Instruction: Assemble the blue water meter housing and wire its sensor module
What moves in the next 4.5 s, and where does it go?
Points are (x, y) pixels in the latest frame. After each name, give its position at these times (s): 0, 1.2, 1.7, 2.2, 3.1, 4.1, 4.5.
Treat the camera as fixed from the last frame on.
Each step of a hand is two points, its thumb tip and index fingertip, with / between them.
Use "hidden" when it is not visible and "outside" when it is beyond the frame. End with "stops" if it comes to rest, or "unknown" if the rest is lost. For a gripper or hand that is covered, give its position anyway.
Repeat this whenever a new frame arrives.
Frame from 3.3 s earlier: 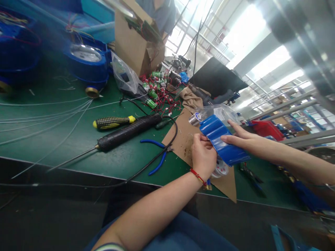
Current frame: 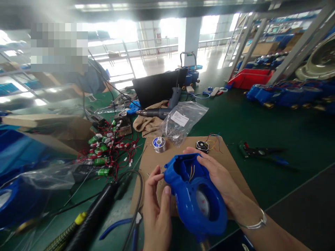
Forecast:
blue plastic water meter housing: (195, 194) (197, 151) (196, 151) (198, 152) (199, 147) (202, 146) (202, 146)
left hand: (166, 184)/(165, 177) (173, 187)/(176, 186) (172, 184)/(175, 182) (177, 184)/(175, 182) (177, 176)/(180, 177) (174, 180)/(179, 178) (174, 180)/(180, 178)
right hand: (196, 156)/(190, 150) (183, 143)/(180, 153) (185, 142)/(180, 154) (185, 144)/(181, 152) (188, 141)/(183, 151) unknown

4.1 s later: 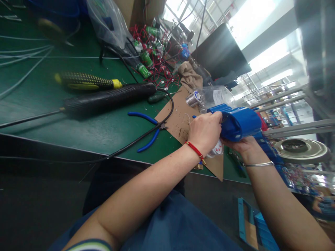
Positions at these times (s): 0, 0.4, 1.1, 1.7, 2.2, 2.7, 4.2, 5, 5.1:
blue plastic water meter housing: (236, 122) (235, 122) (236, 126) (235, 125) (223, 127) (216, 135) (214, 138) (214, 135) (214, 134)
left hand: (218, 122)/(220, 124) (218, 122)/(220, 124) (220, 124)/(219, 123) (215, 123)/(218, 122) (210, 127)/(209, 118) (206, 131)/(205, 129) (203, 136)/(202, 134) (205, 132)/(196, 129) (206, 132)/(200, 131)

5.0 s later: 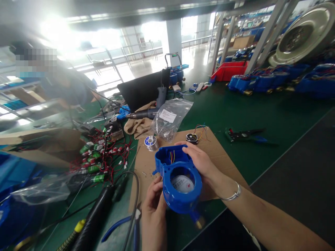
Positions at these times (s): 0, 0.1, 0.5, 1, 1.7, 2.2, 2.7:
left hand: (166, 188)/(165, 183) (168, 186)/(168, 182) (160, 187)/(155, 183) (169, 183)/(168, 187) (164, 186)/(167, 189) (165, 184)/(167, 191) (169, 182)/(168, 192)

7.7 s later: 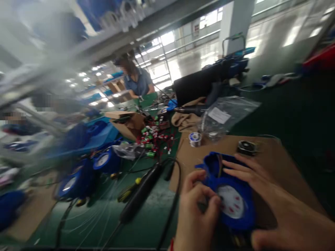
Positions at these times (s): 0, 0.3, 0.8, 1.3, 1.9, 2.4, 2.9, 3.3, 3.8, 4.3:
blue plastic water meter housing: (229, 190) (231, 191) (227, 182) (230, 183) (232, 186) (232, 189) (231, 190) (233, 186) (236, 186) (240, 186)
left hand: (216, 199)/(218, 202) (214, 199)/(220, 206) (214, 181)/(212, 183) (212, 181)/(213, 185) (220, 185)/(218, 189) (209, 195)/(209, 187) (206, 183)/(210, 179) (209, 186)/(208, 181) (212, 180)/(210, 176) (216, 180)/(213, 184)
right hand: (237, 228)/(226, 173) (234, 234)/(224, 180) (222, 217)/(220, 174) (223, 214)/(223, 176) (224, 219)/(227, 179) (226, 223)/(231, 179) (224, 218)/(229, 174) (227, 214)/(231, 170) (232, 217)/(233, 168) (237, 219)/(235, 169)

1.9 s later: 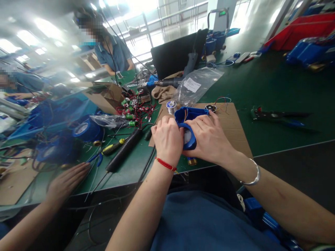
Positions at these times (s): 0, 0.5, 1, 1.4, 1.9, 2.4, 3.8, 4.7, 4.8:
left hand: (181, 128)/(180, 131) (174, 136)/(175, 135) (173, 131)/(177, 130) (175, 134)/(176, 132) (178, 130)/(178, 130) (180, 129)/(179, 133) (168, 130)/(169, 129) (173, 121)/(169, 114) (175, 117)/(173, 109)
right hand: (181, 148)/(186, 124) (183, 150)/(189, 124) (180, 144)/(187, 120) (181, 140)/(189, 116) (183, 140)/(191, 115) (186, 139)/(192, 115) (186, 154)/(185, 123) (179, 113)/(181, 116) (179, 111)/(180, 115)

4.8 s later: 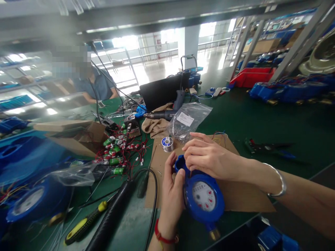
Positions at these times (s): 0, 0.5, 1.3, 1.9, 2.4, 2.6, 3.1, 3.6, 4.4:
blue plastic water meter housing: (201, 190) (200, 194) (197, 193) (201, 185) (199, 183) (196, 192) (195, 191) (189, 187) (191, 171)
small black sensor module with coloured wires: (209, 145) (209, 145) (209, 145) (209, 145) (209, 145) (209, 145) (209, 145) (206, 144) (216, 174)
left hand: (183, 170)/(176, 155) (177, 182)/(171, 173) (173, 173)/(172, 165) (181, 167)/(181, 161) (180, 167)/(176, 164) (174, 171)/(171, 167) (172, 172)/(172, 168) (167, 170)/(167, 169) (230, 186)/(209, 163)
right hand: (188, 165)/(190, 168) (187, 166)/(189, 170) (203, 157)/(194, 159) (205, 159)/(199, 161) (203, 160)/(198, 163) (201, 160)/(196, 163) (201, 156)/(194, 166) (214, 142)/(210, 141) (240, 174)/(230, 170)

